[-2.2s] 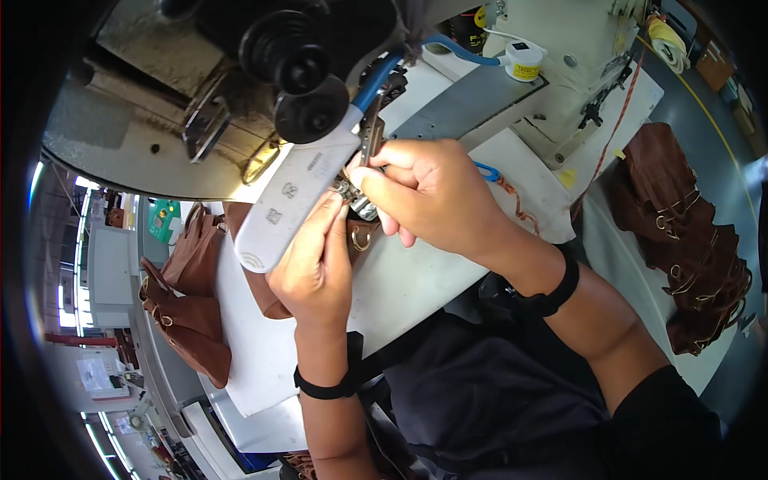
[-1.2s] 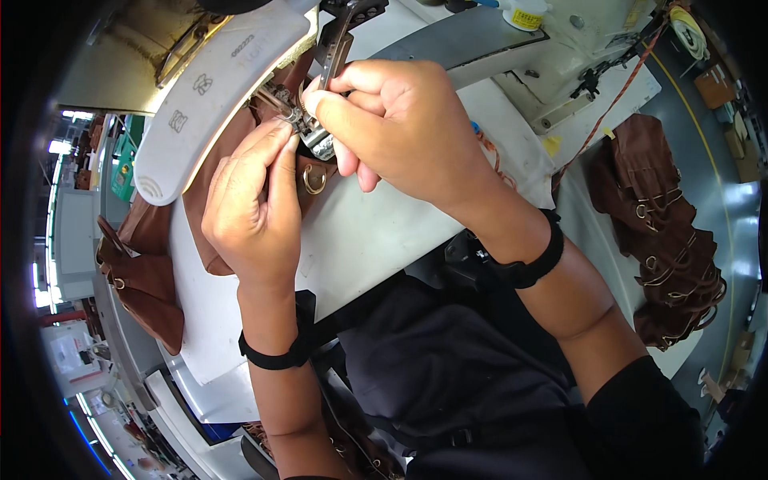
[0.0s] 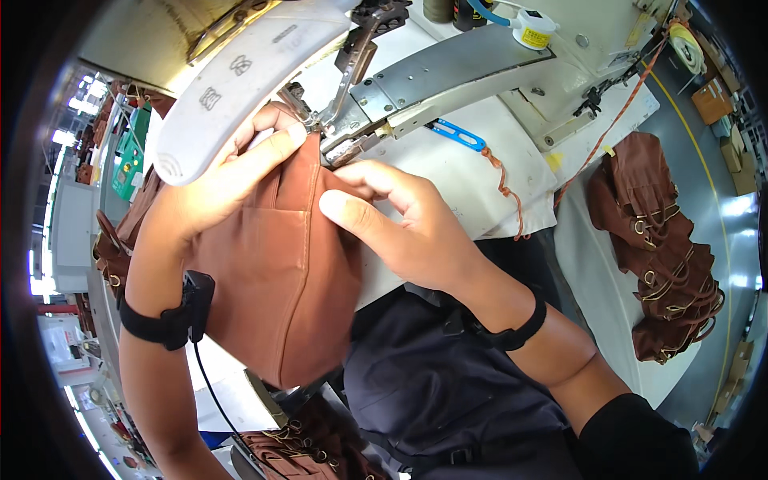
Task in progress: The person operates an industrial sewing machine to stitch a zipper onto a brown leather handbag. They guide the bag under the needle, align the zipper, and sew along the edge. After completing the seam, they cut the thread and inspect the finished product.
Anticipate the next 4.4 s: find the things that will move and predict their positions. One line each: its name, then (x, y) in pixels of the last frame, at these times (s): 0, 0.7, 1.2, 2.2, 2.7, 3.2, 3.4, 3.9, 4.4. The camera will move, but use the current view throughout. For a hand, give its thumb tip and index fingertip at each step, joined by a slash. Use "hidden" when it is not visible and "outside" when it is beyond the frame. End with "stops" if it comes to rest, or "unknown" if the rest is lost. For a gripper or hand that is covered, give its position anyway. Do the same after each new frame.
brown leather handbag: (274, 258) (345, 289) (341, 284) (351, 273) (348, 272) (345, 268) (348, 272) (348, 267) (271, 249)
left hand: (288, 137)/(288, 144) (294, 153)/(305, 158) (336, 171)/(331, 141) (337, 174)/(330, 100) (334, 172)/(328, 95) (336, 165)/(329, 110) (339, 167)/(333, 89) (331, 163)/(321, 101) (257, 169)/(238, 118)
right hand: (323, 207)/(327, 194) (354, 174)/(349, 183) (359, 166)/(374, 176) (368, 123)/(384, 128) (360, 119)/(365, 121) (370, 125)/(371, 107) (368, 122)/(370, 115) (362, 119)/(365, 115) (364, 210)/(367, 169)

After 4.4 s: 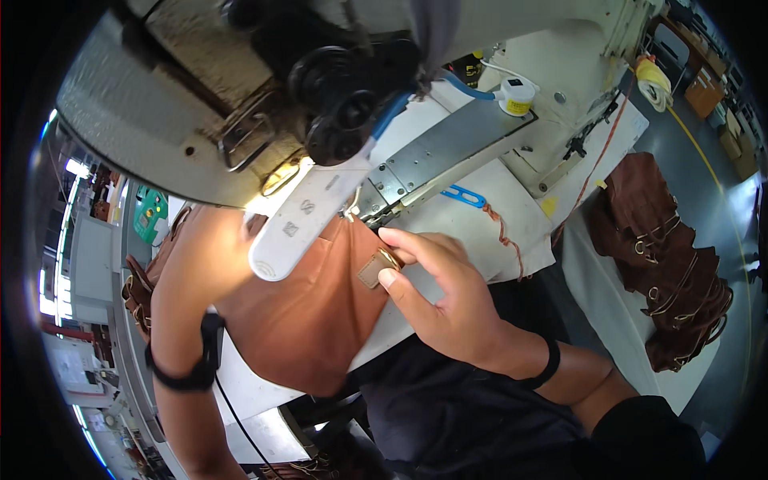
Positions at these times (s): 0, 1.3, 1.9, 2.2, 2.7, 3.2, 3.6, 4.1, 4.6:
brown leather handbag: (310, 306) (290, 293) (296, 294) (296, 290) (290, 295) (289, 288) (289, 286) (279, 283) (306, 268)
left hand: (293, 240)/(269, 193) (399, 268)/(370, 239) (375, 282)/(354, 254) (367, 275)/(348, 254) (345, 253)/(337, 248) (340, 246)/(334, 242) (335, 241)/(333, 240) (320, 220)/(324, 221) (361, 292)/(337, 247)
right hand: (384, 274)/(384, 239) (407, 245)/(390, 274) (381, 261)/(349, 246) (383, 252)/(351, 242) (375, 249)/(352, 244) (383, 267)/(379, 257) (377, 266)/(371, 270) (363, 238)/(371, 252) (387, 270)/(379, 264)

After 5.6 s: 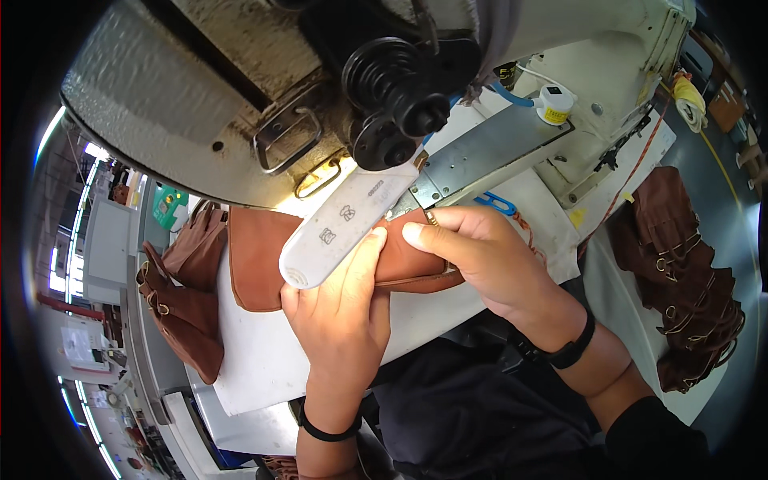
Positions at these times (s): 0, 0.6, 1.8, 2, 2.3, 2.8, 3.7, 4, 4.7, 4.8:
brown leather handbag: (330, 254) (305, 238) (308, 237) (306, 239) (301, 236) (294, 242) (283, 258) (295, 244) (300, 234) (298, 231)
left hand: (371, 283)/(376, 236) (372, 280)/(375, 236) (371, 278)/(374, 231) (370, 277)/(373, 232) (364, 276)/(367, 230) (362, 275)/(372, 232) (357, 280)/(359, 234) (367, 273)/(366, 232) (360, 272)/(366, 233) (358, 270)/(365, 231)
right hand: (413, 231)/(393, 240) (407, 212)/(437, 237) (413, 205)/(418, 193) (411, 206)/(417, 194) (410, 202)/(413, 192) (411, 199)/(415, 193) (398, 208)/(405, 193) (401, 208)/(409, 195) (408, 197)/(413, 189) (407, 195)/(411, 188)

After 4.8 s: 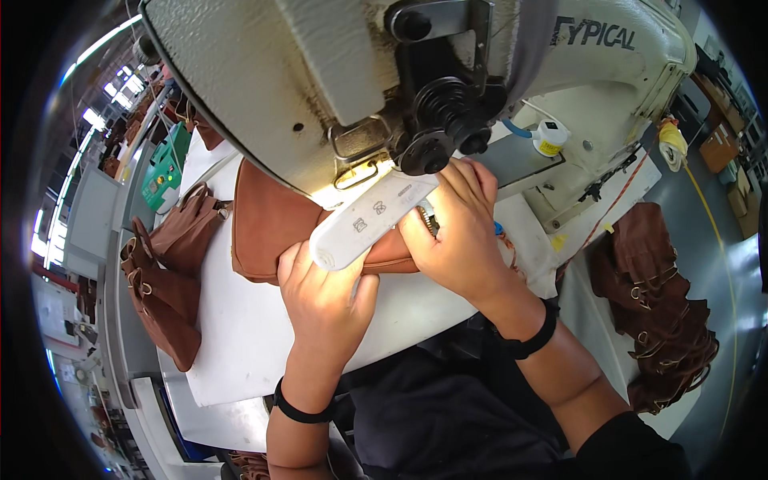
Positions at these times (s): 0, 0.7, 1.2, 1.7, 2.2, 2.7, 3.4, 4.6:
brown leather handbag: (302, 226) (303, 220) (312, 204) (302, 220) (306, 219) (302, 219) (309, 208) (292, 220)
sewing machine handwheel: (679, 44) (677, 42) (704, 60) (677, 52) (681, 56) (680, 58) (673, 58) (664, 46)
left hand: (353, 270)/(366, 233) (362, 273)/(366, 242) (370, 265)/(371, 234) (363, 272)/(368, 242) (354, 270)/(369, 229) (351, 273)/(368, 230) (376, 266)/(380, 227) (440, 264)/(346, 236)
right hand: (409, 204)/(414, 198) (684, 15)/(674, 5) (689, 74)/(684, 67) (679, 25)/(676, 20) (691, 42)/(683, 35) (690, 43)/(684, 35) (679, 41)/(667, 40) (680, 47)/(676, 50)

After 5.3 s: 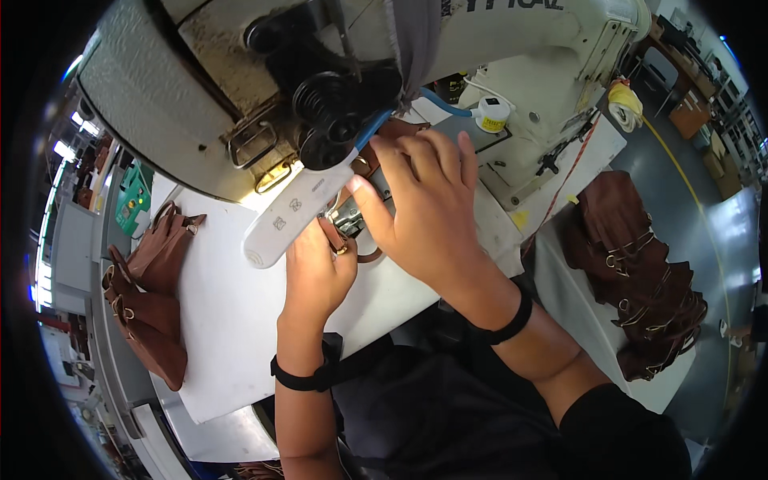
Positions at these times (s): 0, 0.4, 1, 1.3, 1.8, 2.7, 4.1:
brown leather handbag: (354, 198) (335, 204) (337, 192) (330, 189) (334, 192) (336, 196) (331, 219)
left hand: (343, 236)/(332, 214) (319, 233)/(301, 198) (313, 241)/(314, 224) (318, 238)/(316, 224) (317, 237)/(315, 221) (325, 261)/(322, 238) (317, 248)/(317, 234)
right hand: (366, 187)/(380, 146) (393, 177)/(412, 130) (348, 176)/(350, 149) (346, 188)/(352, 161) (345, 201)/(369, 148) (339, 244)/(333, 263) (338, 233)/(331, 248)

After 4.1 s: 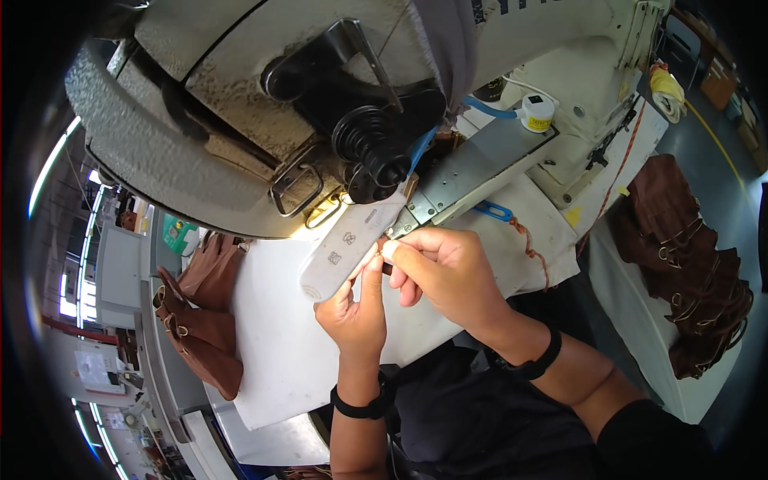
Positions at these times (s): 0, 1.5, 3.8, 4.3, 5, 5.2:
brown leather handbag: (384, 234) (378, 204) (374, 208) (367, 205) (352, 201) (358, 202)
left hand: (372, 263)/(370, 249) (359, 253)/(362, 235) (350, 265)/(358, 247) (359, 251)/(354, 240) (352, 272)/(347, 234) (347, 246)/(342, 212)
right hand: (391, 248)/(386, 263) (552, 245)/(548, 243) unknown

